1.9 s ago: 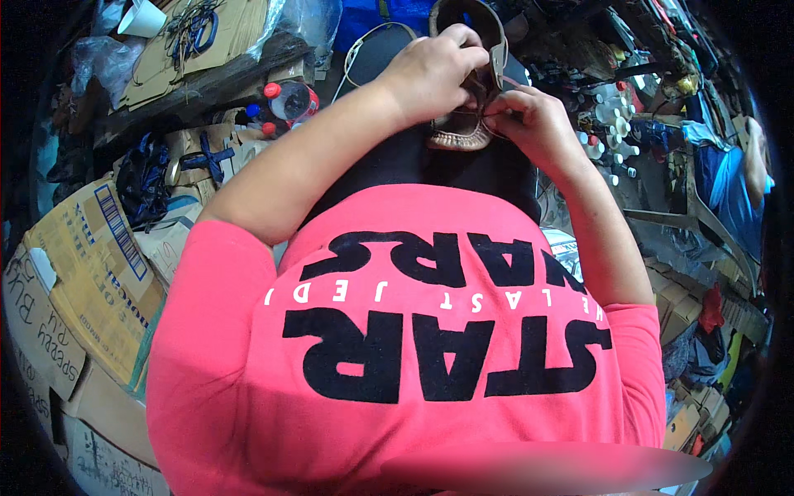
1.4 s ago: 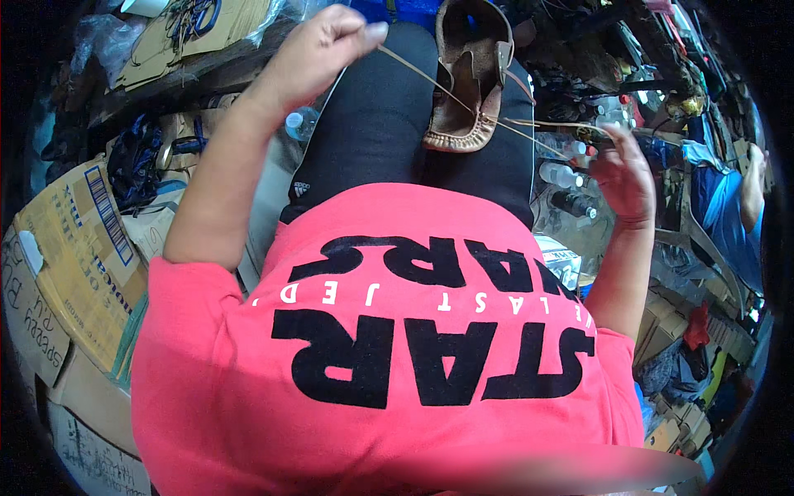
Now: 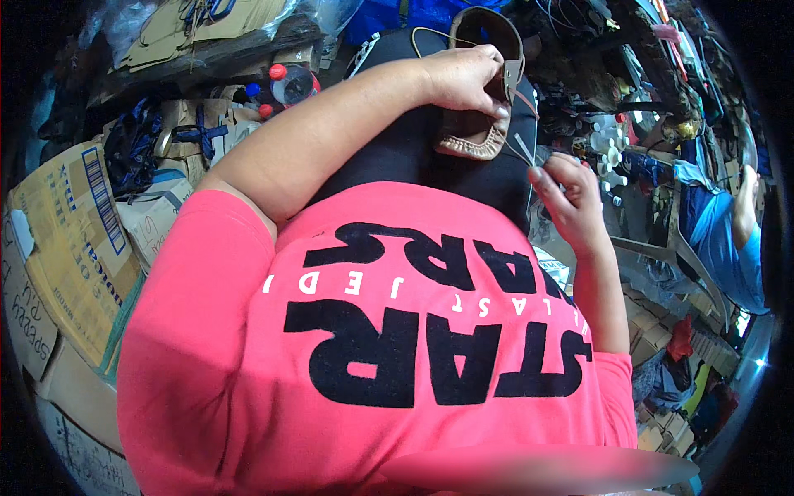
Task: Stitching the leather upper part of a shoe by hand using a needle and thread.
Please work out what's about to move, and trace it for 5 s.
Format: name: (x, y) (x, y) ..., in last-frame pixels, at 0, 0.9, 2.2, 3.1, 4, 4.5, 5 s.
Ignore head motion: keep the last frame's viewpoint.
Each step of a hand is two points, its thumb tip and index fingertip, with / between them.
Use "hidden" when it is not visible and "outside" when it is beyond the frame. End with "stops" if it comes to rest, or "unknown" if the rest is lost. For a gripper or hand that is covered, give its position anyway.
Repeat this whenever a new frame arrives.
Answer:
tan stitching thread with needles: (519, 151) (518, 156) (510, 142) (504, 138) (463, 81) (466, 102) (483, 131)
left hand: (500, 118)/(500, 82) (500, 119)/(512, 116) (498, 121)/(508, 120) (490, 128)/(507, 123) outside (381, 80)/(416, 70) (452, 124)/(461, 118)
right hand: (530, 174)/(541, 181) (534, 153)/(524, 135) (525, 150)/(518, 138) (528, 157)/(515, 137) (518, 154)/(511, 140) (509, 158)/(500, 137) (516, 154)/(505, 133)

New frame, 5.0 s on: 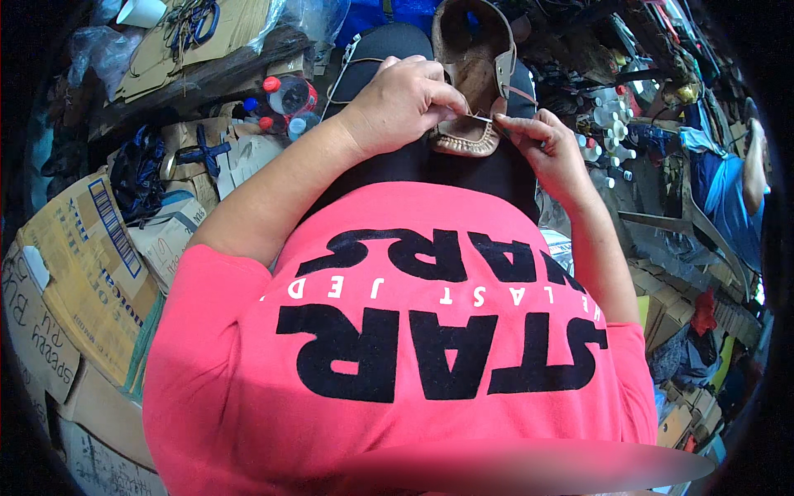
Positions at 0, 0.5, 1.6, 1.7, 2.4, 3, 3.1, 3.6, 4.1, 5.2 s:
tan stitching thread with needles: (479, 118) (454, 99) (480, 115) (479, 114) (479, 115) (473, 106) (474, 104) (475, 104) (487, 118) (512, 115)
left hand: (446, 115)/(454, 107) (380, 72)/(380, 67) (449, 106)/(462, 105) (448, 106)/(460, 105) (455, 111)/(465, 110) (448, 120)/(459, 118) (448, 122)/(459, 120) (445, 110)/(461, 112) (475, 121)/(474, 106) (474, 116)/(475, 114)
right hand: (515, 137)/(501, 117) (519, 133)/(502, 119) (520, 127)/(503, 114) (519, 127)/(502, 116) (521, 131)/(497, 117) (513, 136)/(498, 118) (512, 136)/(498, 119) (511, 133)/(502, 115) (501, 124)/(499, 117) (549, 97)/(552, 87)

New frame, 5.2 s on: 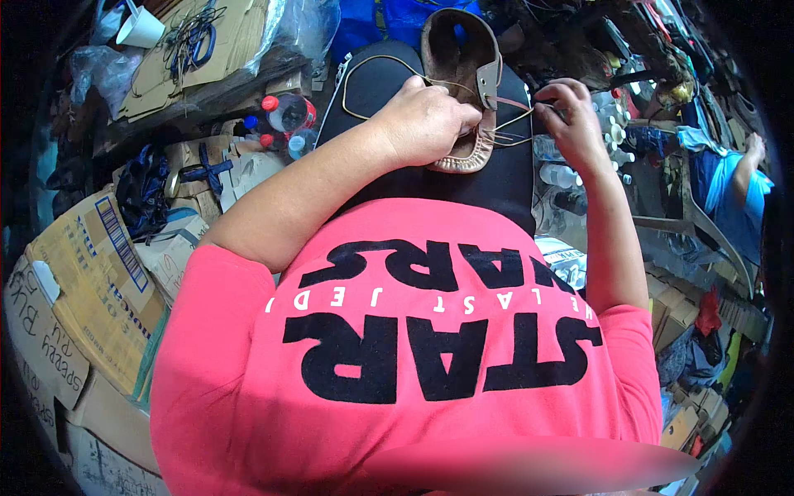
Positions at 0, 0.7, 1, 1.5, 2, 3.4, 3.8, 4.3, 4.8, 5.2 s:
tan stitching thread with needles: (502, 126) (451, 124) (522, 111) (452, 121) (483, 131) (378, 42) (379, 43) (447, 111) (417, 88) (497, 121)
left hand: (465, 131)/(466, 128) (358, 121)/(370, 116) (492, 170)/(489, 157) (278, 105)/(273, 90) (467, 124)/(478, 93) (464, 122)/(480, 113) (460, 114)/(468, 81) (328, 91)/(320, 111) (304, 20)/(301, 49) (426, 50)/(415, 39)
right hand: (539, 105)/(542, 96) (552, 146)/(554, 143) (588, 80)/(566, 76) (591, 182)/(590, 176) (506, 129)/(503, 119) (494, 138)/(490, 135) (483, 132)/(485, 129) (574, 138)/(557, 129) (539, 161)/(546, 171) (548, 119)/(540, 112)

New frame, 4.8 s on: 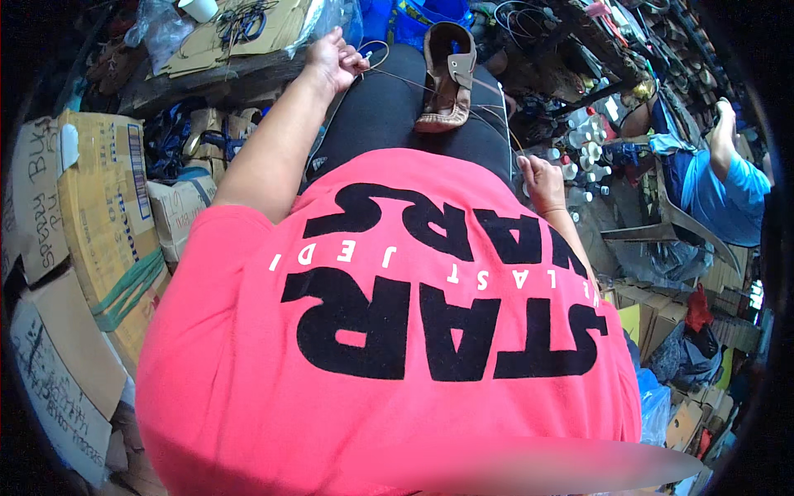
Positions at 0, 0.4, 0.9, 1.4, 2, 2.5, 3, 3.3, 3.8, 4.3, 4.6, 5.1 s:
brown leather moccasin upper: (447, 78) (447, 78) (469, 86) stops
tan stitching thread with needles: (422, 88) (485, 116) (497, 123) (499, 129) (495, 121) (487, 123) (467, 111) (482, 119) (482, 123) (462, 106) (458, 102) (472, 112)
left hand: (341, 24)/(336, 44) (432, 55)/(423, 50) (480, 107)/(479, 86) (475, 109)/(485, 102) (481, 110)/(491, 108) (476, 99)/(492, 92) (445, 107)/(451, 106) (457, 108)/(468, 108) (463, 112)/(470, 112) (435, 89)/(443, 82) (446, 67)/(445, 63) (451, 105)/(454, 102)
right hand: (521, 160)/(528, 171) (526, 115)/(521, 114) (490, 125)/(497, 129) (510, 131)/(503, 119) (506, 129)/(499, 119) (495, 126)/(495, 120) (502, 138)/(493, 124) stops

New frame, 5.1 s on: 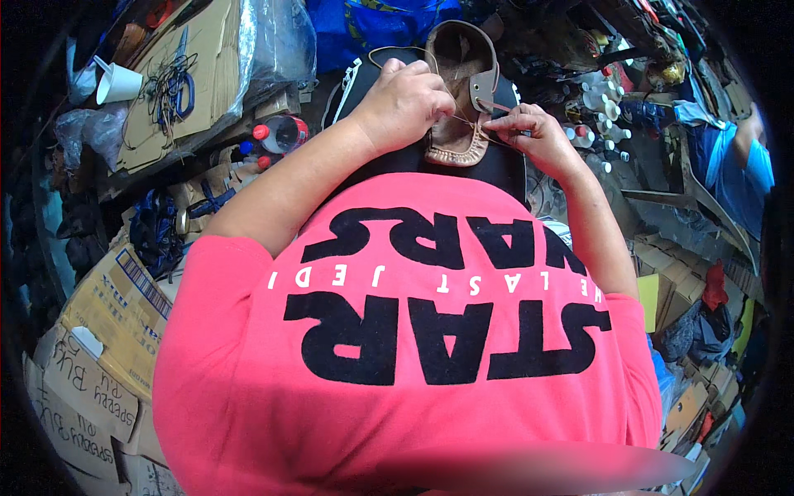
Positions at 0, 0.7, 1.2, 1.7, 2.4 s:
tan stitching thread with needles: (465, 120) (469, 128) (457, 72) (470, 125) (453, 67)
left hand: (439, 118)/(442, 114) (444, 127)/(452, 123) (463, 129)/(460, 115) (441, 121)/(442, 118) (456, 126)/(459, 122)
right hand: (507, 140)/(488, 125) (497, 143)/(486, 125) (486, 133)/(482, 123) (500, 137)/(505, 134) (503, 128)/(499, 121)

